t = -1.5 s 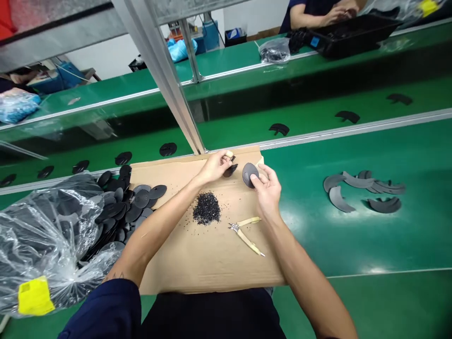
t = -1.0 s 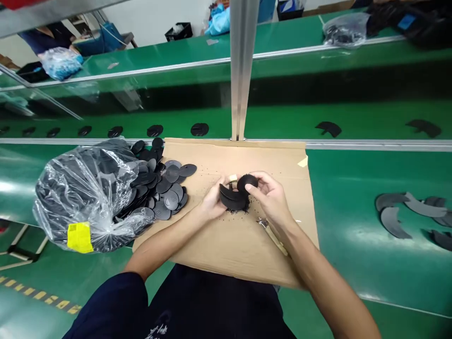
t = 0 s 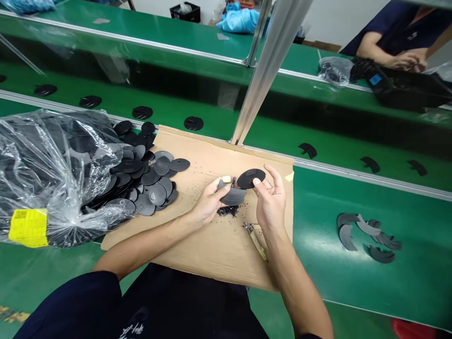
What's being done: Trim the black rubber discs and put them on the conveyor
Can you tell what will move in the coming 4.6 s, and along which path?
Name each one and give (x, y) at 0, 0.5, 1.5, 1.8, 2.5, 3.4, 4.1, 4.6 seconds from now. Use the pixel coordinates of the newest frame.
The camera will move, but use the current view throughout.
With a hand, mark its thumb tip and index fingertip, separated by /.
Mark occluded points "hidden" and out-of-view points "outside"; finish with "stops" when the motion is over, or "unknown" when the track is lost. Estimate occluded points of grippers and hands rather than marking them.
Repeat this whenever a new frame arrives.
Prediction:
yellow-handled cutters: (255, 239) (255, 239) (255, 239) (255, 239) (255, 239) hidden hidden (255, 229)
black rubber disc: (251, 178) (232, 187) (228, 196) (227, 190) (228, 195) (226, 206) (229, 211) (214, 192)
curved black rubber piece: (232, 197) (223, 194) (221, 198) (219, 191) (222, 197) (222, 206) (224, 210) (211, 193)
left hand: (234, 184)/(233, 179) (233, 191)/(230, 182) (236, 198)/(233, 189) (231, 185)/(228, 184) (234, 193)/(231, 190) (235, 213)/(238, 202) (237, 215)/(241, 206) (222, 191)/(223, 185)
right hand: (253, 176)/(260, 171) (236, 188)/(238, 192) (239, 196)/(236, 194) (228, 194)/(231, 198) (230, 196)/(238, 209) (232, 211)/(227, 207) (234, 214)/(229, 210) (250, 235)/(255, 213)

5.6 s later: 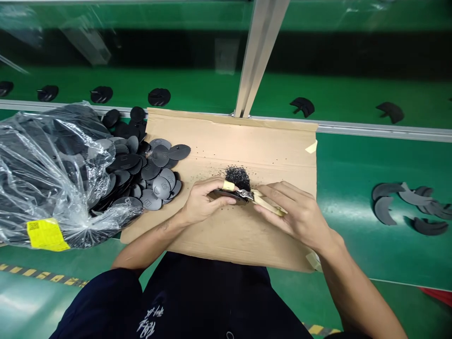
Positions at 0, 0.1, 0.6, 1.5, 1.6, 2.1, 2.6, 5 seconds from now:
yellow-handled cutters: (261, 201) (262, 201) (275, 199) (269, 206) (268, 205) (265, 212) (282, 201) (281, 214)
black rubber disc: (226, 196) (227, 197) (245, 198) (240, 208) (243, 211) (249, 222) (210, 130) (150, 70)
curved black rubber piece: (222, 195) (223, 196) (241, 198) (234, 206) (237, 210) (242, 220) (208, 129) (153, 70)
curved black rubber piece: (302, 105) (302, 105) (302, 105) (302, 105) (302, 105) (302, 105) (302, 105) (319, 90)
left hand: (240, 202)/(238, 190) (240, 202)/(238, 191) (243, 195)/(245, 188) (236, 202)/(237, 193) (235, 203)/(237, 195) (238, 210)/(237, 202) (203, 127)/(210, 128) (215, 151)/(212, 133)
right hand: (255, 205)/(250, 189) (256, 205)/(251, 190) (267, 202)/(270, 189) (266, 202)/(259, 191) (262, 201)/(256, 191) (259, 203)/(253, 195) (273, 204)/(273, 188) (319, 74)/(321, 83)

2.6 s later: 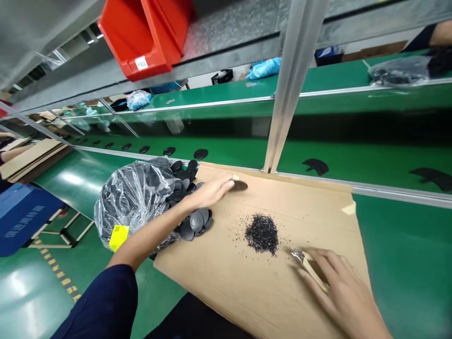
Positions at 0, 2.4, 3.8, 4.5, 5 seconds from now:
yellow-handled cutters: (308, 265) (309, 283) stops
black rubber disc: (239, 186) (200, 157) stops
curved black rubber piece: (237, 185) (200, 156) stops
black rubber disc: hidden (240, 201) (256, 204) (259, 203) (261, 203)
curved black rubber piece: (316, 167) (331, 164) (271, 201) stops
left hand: (234, 182)/(239, 183) (241, 200)/(240, 187) (256, 197)/(258, 184) (261, 198)/(262, 186) (262, 198)/(259, 202)
right hand: (299, 267)/(299, 248) (329, 153)/(333, 159) (267, 194)/(261, 193) (261, 198)/(267, 203) (261, 201)/(270, 207)

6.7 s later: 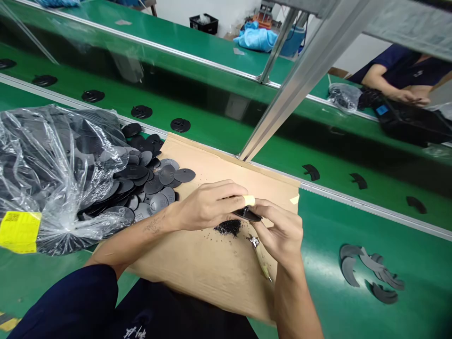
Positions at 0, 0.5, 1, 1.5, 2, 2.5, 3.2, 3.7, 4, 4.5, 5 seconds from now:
yellow-handled cutters: (260, 255) (260, 255) (260, 255) (260, 255) (260, 255) (259, 251) (271, 248) (253, 238) (251, 237) (252, 233) (254, 239)
black rubber disc: (245, 214) (241, 216) (246, 215) (241, 235) (242, 216) (224, 218) (226, 225) (225, 224) (224, 224) (225, 225) (231, 228)
curved black rubber piece: (251, 216) (252, 218) (253, 216) (233, 229) (247, 216) (228, 218) (232, 226) (229, 226) (228, 226) (229, 226) (233, 229)
left hand: (249, 215)/(248, 208) (255, 235)/(259, 209) (248, 219)/(260, 211) (252, 225)/(248, 227) (248, 225)/(257, 212) (229, 222)/(234, 216) (231, 228)/(237, 221) (230, 231)/(234, 221) (230, 231)/(234, 221) (228, 229)/(238, 224) (228, 227)/(236, 225)
right hand: (249, 210)/(243, 212) (250, 212)/(244, 212) (255, 213)/(250, 213) (254, 225)/(246, 223) (255, 228)/(259, 205) (258, 256)/(259, 236) (263, 247)/(265, 231) (242, 239)/(246, 221) (244, 236)/(244, 221) (247, 231)/(248, 221) (251, 235)/(253, 226)

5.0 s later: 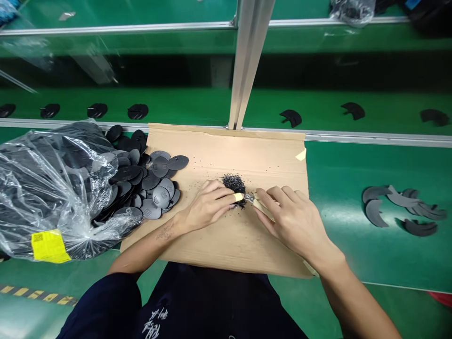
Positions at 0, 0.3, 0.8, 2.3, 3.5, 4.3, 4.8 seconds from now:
yellow-handled cutters: (260, 205) (260, 206) (270, 198) (256, 212) (282, 217) (274, 221) (274, 221)
black rubber disc: (234, 201) (230, 198) (227, 194) (231, 209) (197, 107) (123, 92) (123, 92)
curved black rubber piece: (237, 202) (234, 199) (232, 195) (236, 211) (198, 104) (122, 88) (122, 88)
curved black rubber piece: (290, 117) (290, 117) (290, 117) (290, 117) (290, 117) (274, 111) (325, 120)
left hand: (231, 200)/(239, 197) (227, 198)/(238, 198) (228, 196)/(231, 187) (231, 207)/(239, 202) (188, 113)/(192, 112) (169, 150)/(171, 150) (180, 156)/(184, 155)
right hand: (255, 203)/(257, 193) (254, 202)/(255, 191) (256, 201)/(258, 187) (263, 201)/(255, 199) (270, 217)/(269, 200) (266, 111)/(267, 112) (347, 93)/(323, 117)

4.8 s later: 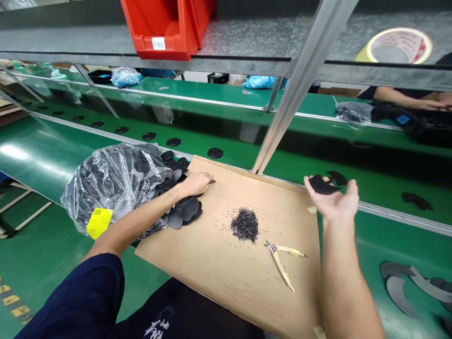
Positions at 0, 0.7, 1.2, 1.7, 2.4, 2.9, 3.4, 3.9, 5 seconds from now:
black rubber disc: (207, 182) (247, 189) (246, 189) (248, 192) (249, 193) (248, 198) (247, 201) (249, 204) (253, 217)
curved black rubber piece: (322, 185) (258, 190) (257, 189) (259, 192) (260, 193) (258, 199) (258, 202) (259, 204) (250, 214)
left hand: (208, 184)/(210, 184) (251, 181)/(248, 176) (248, 183)/(246, 177) (251, 187)/(251, 181) (252, 190)/(250, 178) (256, 201)/(259, 190) (256, 205)/(260, 193) (256, 206)/(260, 195) (253, 208)/(260, 208)
right hand: (340, 172)/(324, 184) (249, 193)/(249, 184) (250, 190)/(249, 186) (251, 189)/(251, 194) (255, 191)/(253, 197) (254, 200)/(247, 197) (254, 201)/(244, 199) (255, 202)/(244, 199) (259, 209)/(255, 207)

